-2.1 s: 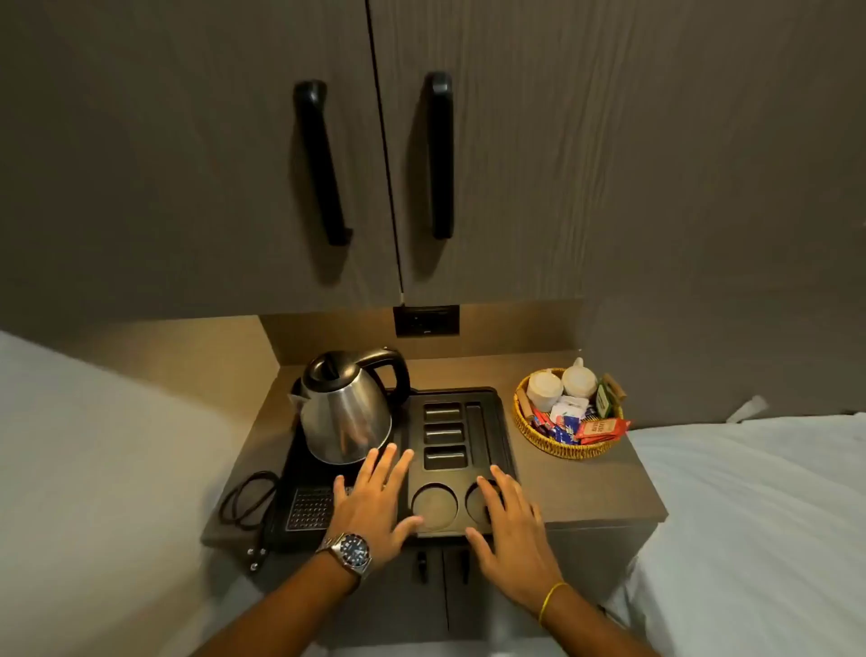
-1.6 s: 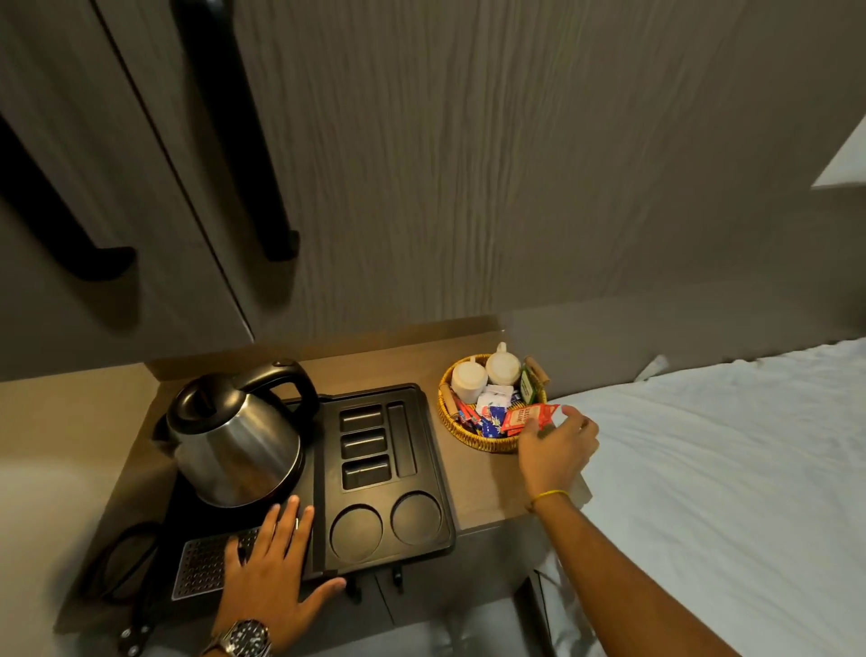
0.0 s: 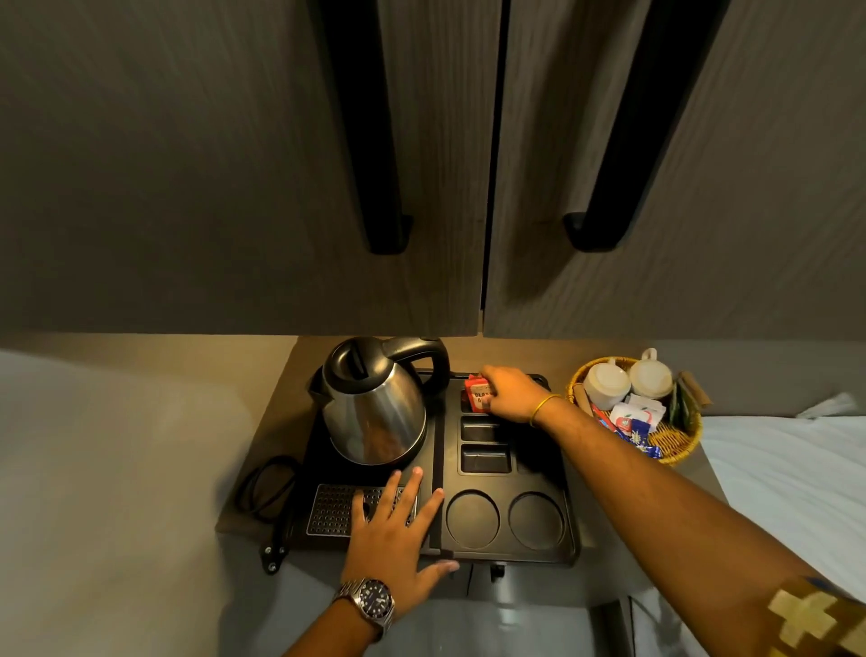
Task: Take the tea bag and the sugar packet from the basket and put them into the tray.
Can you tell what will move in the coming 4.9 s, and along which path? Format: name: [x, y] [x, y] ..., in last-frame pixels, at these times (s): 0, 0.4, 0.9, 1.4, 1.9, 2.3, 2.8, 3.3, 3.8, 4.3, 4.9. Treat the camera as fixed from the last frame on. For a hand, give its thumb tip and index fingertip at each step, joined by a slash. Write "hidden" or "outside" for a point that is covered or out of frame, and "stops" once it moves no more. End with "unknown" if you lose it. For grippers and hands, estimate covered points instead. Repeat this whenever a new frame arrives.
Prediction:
green tea bag packet: [679, 406] [679, 406] [679, 406] [679, 406] [681, 403] [687, 397] [564, 395] [477, 420] [479, 418] [492, 415] [492, 415]
right hand: [484, 404]/[482, 385] [482, 405]/[483, 371] [497, 398]/[517, 375] [611, 391]/[620, 378] [666, 406]/[692, 403] [692, 409]/[695, 406] [567, 400]/[565, 395] [486, 427]/[481, 409] [485, 417]/[479, 396] [609, 390]/[611, 385] [632, 414]/[645, 401]

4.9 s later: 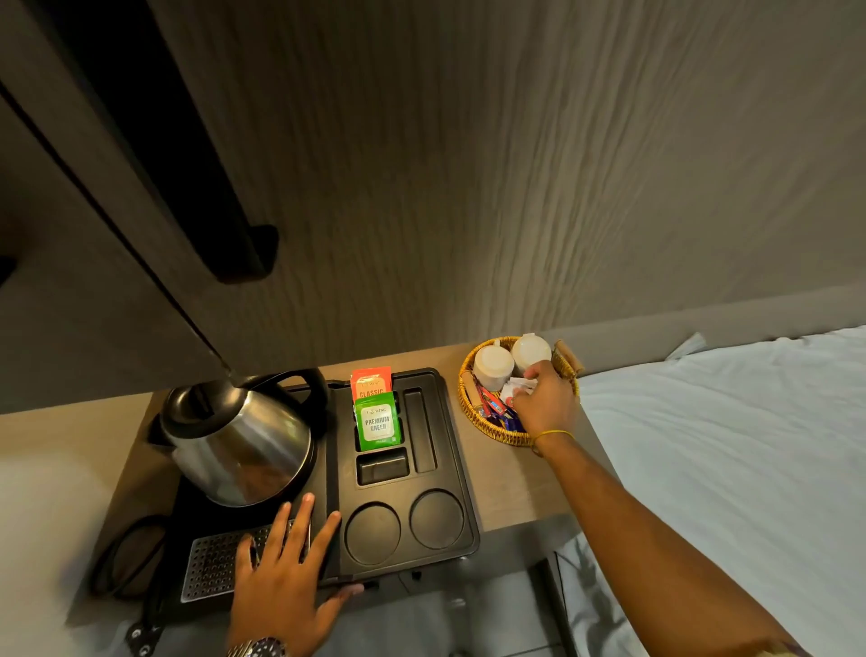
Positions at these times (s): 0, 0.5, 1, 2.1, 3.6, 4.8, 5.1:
white sugar packets: [517, 390] [515, 395] [480, 373] [386, 463] [376, 461] stops
blue sachets: [521, 415] [521, 415] [521, 415] [521, 415] [525, 392] [412, 451] [415, 445]
right hand: [516, 391]/[526, 376] [519, 389]/[523, 386] [501, 364]/[496, 361] [411, 442]/[407, 418] [527, 402]/[525, 380] [422, 445]/[422, 430] [420, 458]/[416, 436]

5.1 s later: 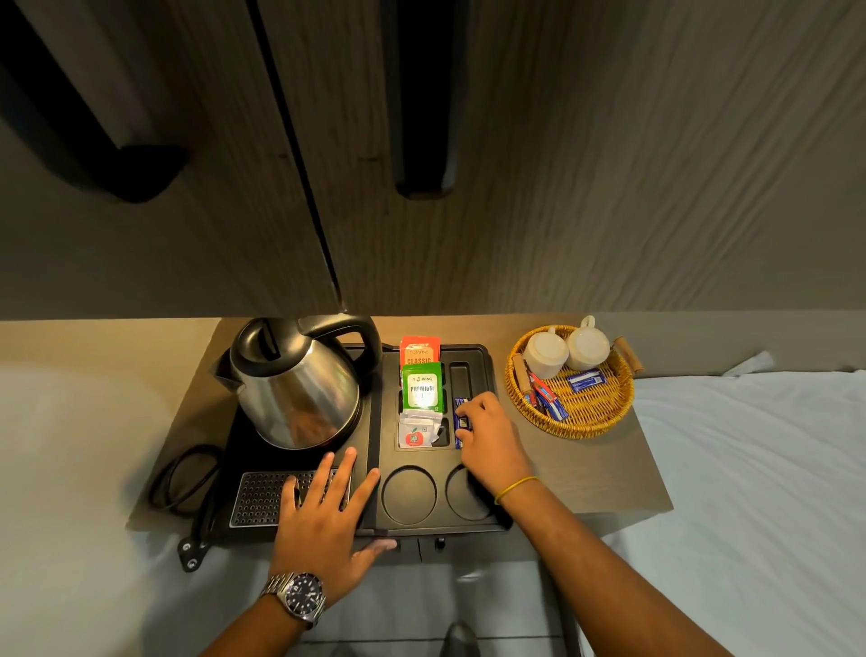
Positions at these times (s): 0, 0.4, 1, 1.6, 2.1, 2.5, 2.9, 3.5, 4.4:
blue sachets: [461, 420] [462, 413] [463, 420] [463, 427] [464, 446] [468, 425] [460, 429] [464, 417] [464, 423]
red coffee sachets: [543, 390] [543, 390] [543, 390] [543, 390] [543, 390] [543, 390] [543, 390] [543, 390] [535, 374]
right hand: [462, 433]/[459, 411] [460, 431]/[458, 419] [466, 423]/[448, 387] [467, 416]/[454, 400] [467, 462]/[459, 433] [472, 417]/[463, 410] [448, 453]/[455, 422] [474, 423]/[470, 424] [535, 389]/[531, 382]

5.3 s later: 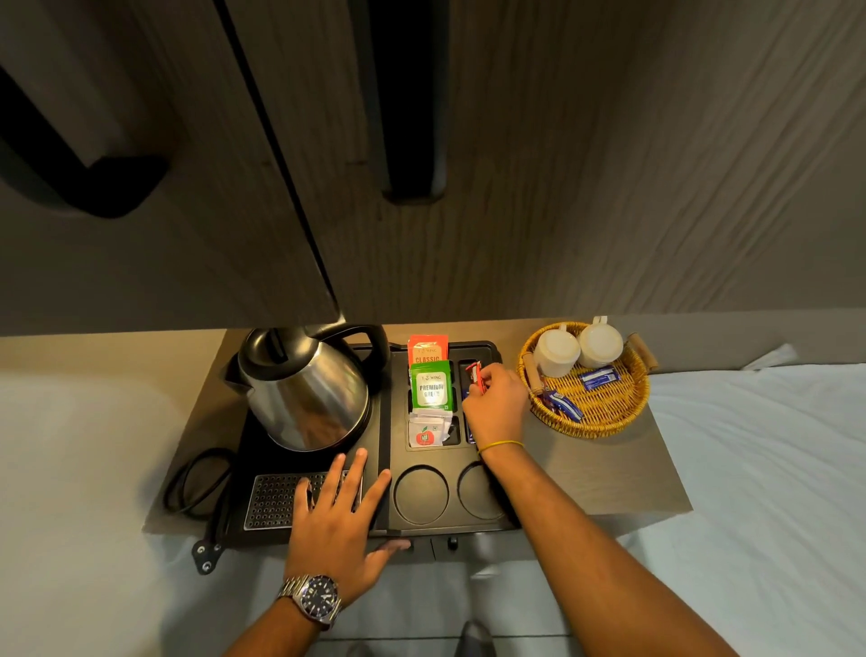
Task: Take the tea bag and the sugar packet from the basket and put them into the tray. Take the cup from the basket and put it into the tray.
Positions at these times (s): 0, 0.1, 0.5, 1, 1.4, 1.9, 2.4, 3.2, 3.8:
white cup: [558, 352] [558, 352] [558, 352] [545, 350] [432, 445] [415, 485] stops
white cup: [599, 344] [599, 344] [599, 344] [599, 344] [599, 344] [599, 344] [592, 339] [476, 485] [486, 480]
left hand: [407, 545]/[383, 477] [407, 545]/[383, 477] [407, 545]/[383, 477] [409, 542]/[369, 472] [409, 543]/[371, 473] [408, 543]/[370, 472] [411, 541]/[372, 472] [410, 541]/[372, 469] [257, 469]/[224, 472]
right hand: [477, 391]/[477, 386] [474, 388]/[477, 382] [506, 358]/[514, 345] [538, 362]/[553, 339] [435, 472]/[424, 415] [406, 526]/[396, 463] [582, 350]/[602, 330] [464, 505]/[465, 463] [487, 476]/[522, 449]

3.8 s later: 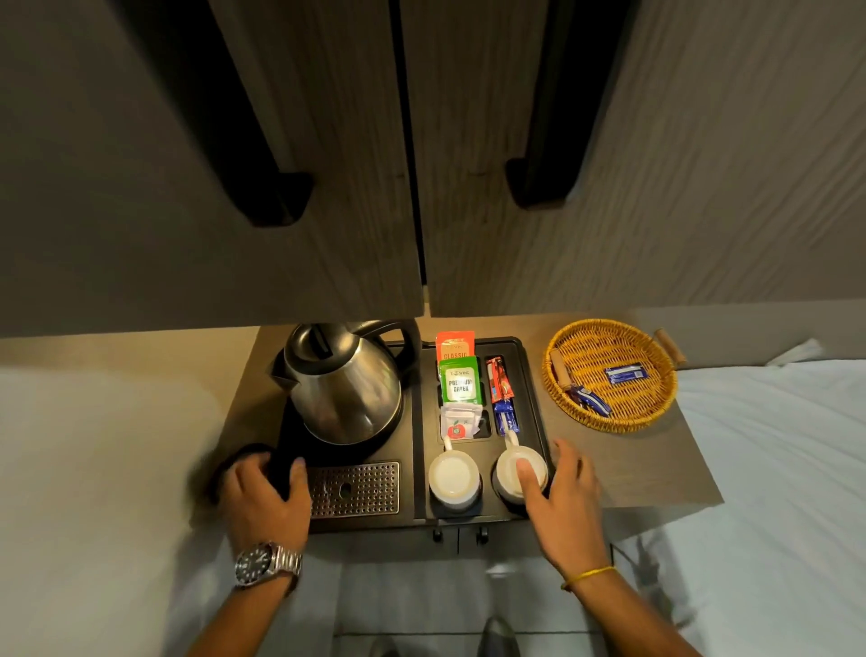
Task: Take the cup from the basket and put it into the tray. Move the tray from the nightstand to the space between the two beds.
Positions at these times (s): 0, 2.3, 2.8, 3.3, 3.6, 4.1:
red-orange tea bag packet: [455, 345] hidden hidden hidden hidden outside
green tea bag packet: [460, 381] hidden hidden hidden hidden outside
white sugar packets: [460, 421] hidden hidden hidden hidden outside
blue sachets: [505, 416] hidden hidden hidden hidden outside
red coffee sachets: [498, 379] hidden hidden hidden hidden outside
white cup: [455, 478] hidden hidden hidden hidden outside
white cup: [520, 473] hidden hidden hidden hidden outside
black kettle tray: [413, 435] hidden hidden hidden hidden outside

